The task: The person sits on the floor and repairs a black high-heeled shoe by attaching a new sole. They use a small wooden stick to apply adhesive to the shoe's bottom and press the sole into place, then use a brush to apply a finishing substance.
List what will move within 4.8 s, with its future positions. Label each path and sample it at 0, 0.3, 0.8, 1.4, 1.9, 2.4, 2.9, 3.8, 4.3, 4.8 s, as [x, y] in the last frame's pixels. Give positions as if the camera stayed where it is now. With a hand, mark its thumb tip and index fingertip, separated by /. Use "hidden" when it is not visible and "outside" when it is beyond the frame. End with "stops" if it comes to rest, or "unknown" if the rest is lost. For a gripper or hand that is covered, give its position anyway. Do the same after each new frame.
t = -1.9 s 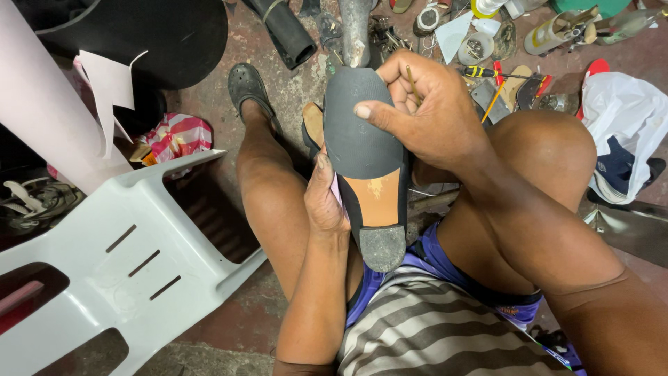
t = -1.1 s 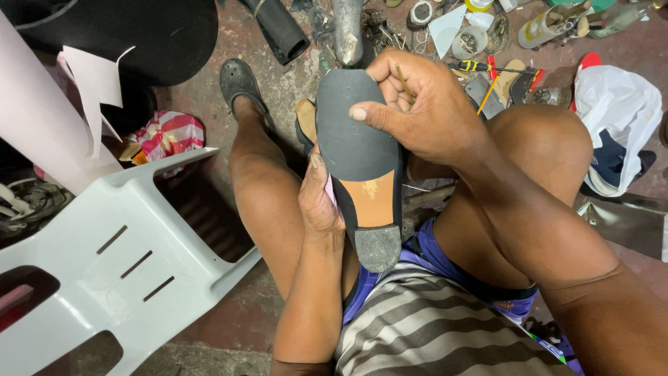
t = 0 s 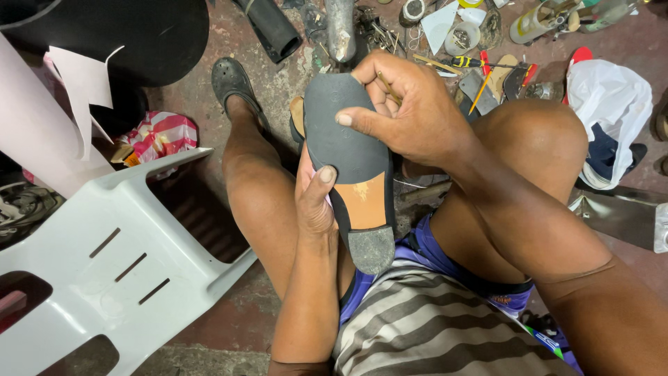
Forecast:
black heeled shoe with tan sole: [357, 183] [363, 188] [363, 190] [354, 191] [340, 172] [197, 185] [199, 177] [212, 213] [312, 198] [340, 191]
black heeled shoe with tan sole: [297, 118] [297, 118] [297, 118] [297, 118] [297, 118] [297, 118] [296, 113] [120, 146] outside [437, 345]
black rubber half sole: [345, 128] [352, 139] [356, 150] [338, 143] [343, 108] [363, 173] [352, 187] stops
thin wooden stick: [388, 89] [402, 96] [418, 109] [408, 89] [399, 73] hidden hidden hidden hidden hidden
left hand: [329, 172]/[332, 122] [341, 184]/[334, 121] [351, 191]/[347, 143] [330, 185]/[326, 124] [314, 152]/[317, 116] [157, 194]/[168, 159] [163, 187]/[180, 164] [162, 218]/[169, 150] [277, 190]/[310, 162] [312, 177]/[344, 151]
right hand: [343, 121]/[356, 96] [355, 127]/[358, 90] [366, 139]/[362, 93] [348, 126]/[339, 84] [353, 79]/[353, 50] [356, 163]/[353, 154] [325, 162]/[340, 135] [310, 161]/[317, 102] [410, 239]/[436, 193] [427, 260]/[459, 195]

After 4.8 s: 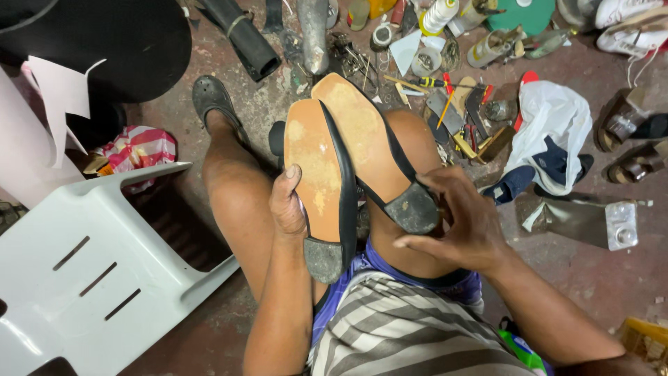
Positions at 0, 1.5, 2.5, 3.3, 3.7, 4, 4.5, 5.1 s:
black heeled shoe with tan sole: [320, 186] [328, 184] [339, 174] [303, 229] [352, 292] [313, 295] [305, 290] [293, 274]
black heeled shoe with tan sole: hidden [411, 165] [414, 136] [424, 109] [407, 142] [409, 157] [437, 164] [443, 147]
thin wooden stick: hidden [378, 135] [392, 130] [408, 133] [381, 91] [460, 132] [440, 155] [417, 182]
left hand: [293, 171]/[323, 150] [303, 170]/[328, 150] [315, 153]/[344, 137] [282, 218]/[299, 196] [327, 281]/[356, 248] [284, 272]/[317, 252] [276, 267]/[296, 252] [263, 256]/[283, 241]
right hand: [403, 243]/[427, 179] [383, 138]/[353, 108] [403, 150]/[388, 142] [418, 138]/[409, 131] [386, 93]/[393, 89] [440, 123]/[447, 121] [436, 164]/[432, 154] [432, 191]/[417, 180]

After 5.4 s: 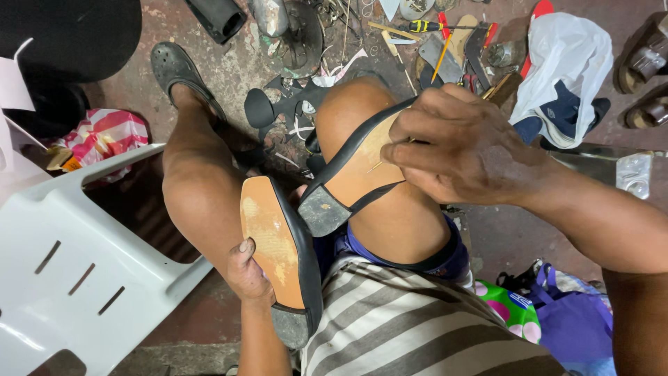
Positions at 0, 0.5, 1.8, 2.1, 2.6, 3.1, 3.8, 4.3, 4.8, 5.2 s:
black heeled shoe with tan sole: [279, 256] [280, 255] [280, 255] [283, 255] [283, 258] [276, 258] [268, 268] stops
black heeled shoe with tan sole: [367, 165] [362, 166] [369, 168] [369, 167] [373, 165] [351, 166] [274, 198] stops
thin wooden stick: [388, 158] [385, 156] [389, 161] [389, 161] [398, 155] [390, 155] [319, 232] [261, 296] stops
left hand: [245, 244]/[266, 226] [244, 246]/[267, 220] [250, 241]/[276, 197] [247, 246]/[269, 207] [250, 246]/[270, 218] [247, 246]/[267, 201] [235, 250]/[261, 200] [238, 248]/[264, 194] stops
right hand: [407, 167]/[390, 159] [396, 168]/[383, 157] [390, 166]/[396, 157] [390, 166]/[396, 156] [402, 162]/[406, 149] [398, 159]/[394, 149] [295, 283]/[281, 279] [273, 288]/[264, 284] stops

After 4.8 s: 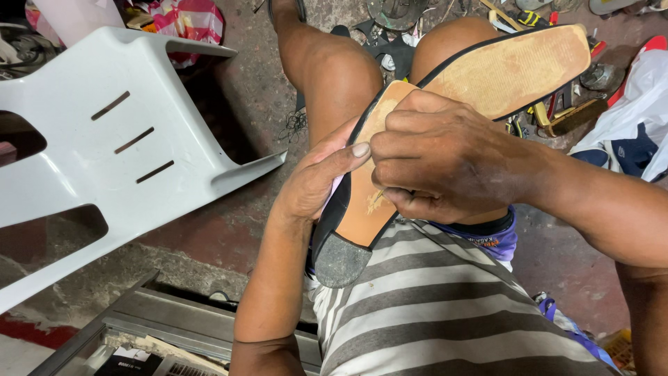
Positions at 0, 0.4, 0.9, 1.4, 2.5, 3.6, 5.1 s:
black heeled shoe with tan sole: [365, 186] [366, 183] [367, 185] [367, 182] [367, 188] [356, 169] [355, 173]
thin wooden stick: [381, 195] [378, 195] [381, 196] [391, 190] [385, 192] [390, 176] [394, 171]
left hand: [363, 145]/[389, 112] [362, 145]/[389, 111] [365, 147]/[390, 110] [362, 148]/[389, 116] [367, 155]/[391, 118] [333, 146]/[352, 105] [337, 146]/[360, 110]
right hand: [390, 194]/[398, 182] [391, 195]/[399, 183] [392, 198]/[401, 187] [402, 194]/[406, 182] [398, 194]/[407, 185] [421, 185]/[404, 169] [377, 195]/[377, 186]

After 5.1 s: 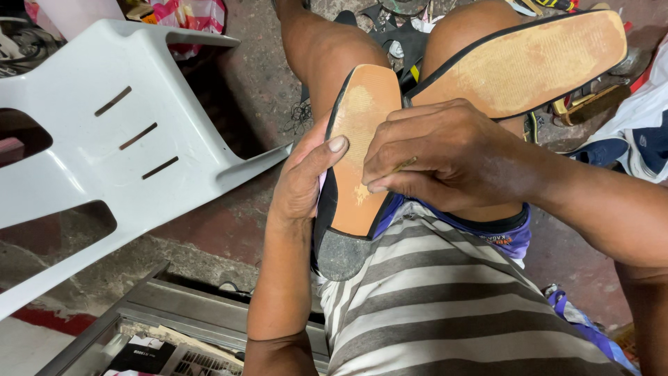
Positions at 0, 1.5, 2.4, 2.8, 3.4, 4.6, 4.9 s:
black heeled shoe with tan sole: [357, 169] [317, 159] [264, 37] [277, 55] [297, 53] [364, 62] [374, 68]
black heeled shoe with tan sole: [511, 68] [498, 73] [439, 122] [416, 129] stops
black rubber half sole: [345, 19] [345, 19] [345, 19] [345, 19] [344, 25] outside outside
thin wooden stick: [397, 168] hidden [417, 92] [383, 43] hidden outside outside
left hand: [338, 142]/[362, 103] [288, 137]/[307, 101] [220, 25]/outside [240, 40]/[251, 26] [266, 35]/[277, 19] [313, 18]/outside [322, 17]/outside
right hand: [380, 193]/[379, 183] [534, 24]/[543, 35] [431, 112]/[433, 101] [383, 55]/[396, 58] [358, 54]/[371, 42] outside outside

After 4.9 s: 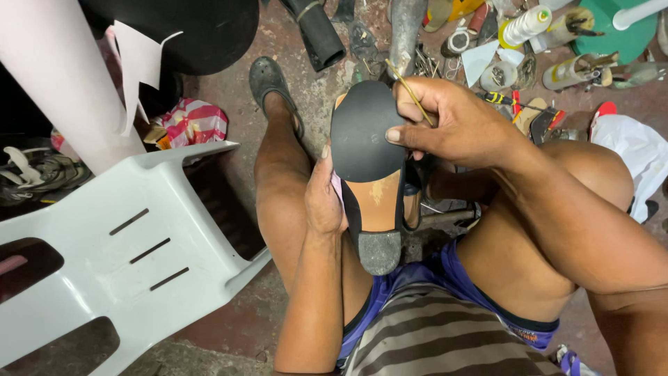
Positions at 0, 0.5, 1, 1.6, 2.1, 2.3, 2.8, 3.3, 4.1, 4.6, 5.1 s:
black heeled shoe with tan sole: [372, 185] [382, 197] [396, 206] [273, 206] [266, 183] [275, 183] [309, 177] [337, 175] [359, 186] [364, 192] [365, 193]
black rubber half sole: [382, 202] [382, 202] [382, 202] [382, 202] [372, 203] [373, 200] [370, 178] [360, 96] [355, 132] [364, 137] [360, 142]
black rubber half sole: [367, 132] [383, 140] [398, 155] [379, 126] [308, 137] [308, 137] hidden hidden hidden hidden hidden
thin wooden stick: [409, 93] [413, 111] [431, 121] [410, 110] hidden hidden hidden hidden [376, 87] [386, 94] [381, 101]
left hand: [324, 149]/[352, 128] [333, 157]/[357, 129] [374, 179]/[381, 135] [218, 205]/[236, 167] [214, 185]/[238, 154] [225, 185]/[249, 159] [256, 164]/[290, 134] [290, 152]/[322, 128] [291, 157]/[325, 132] [288, 159]/[323, 133] [297, 159]/[339, 130]
right hand: [390, 139]/[426, 122] [399, 148]/[435, 130] [416, 163]/[459, 139] [403, 135]/[420, 145] [378, 205]/[383, 199] [376, 200]/[380, 193] [360, 166]/[363, 166] [382, 66]/[391, 69] [354, 115]/[362, 115] [365, 121]/[378, 121] [362, 123]/[380, 117]

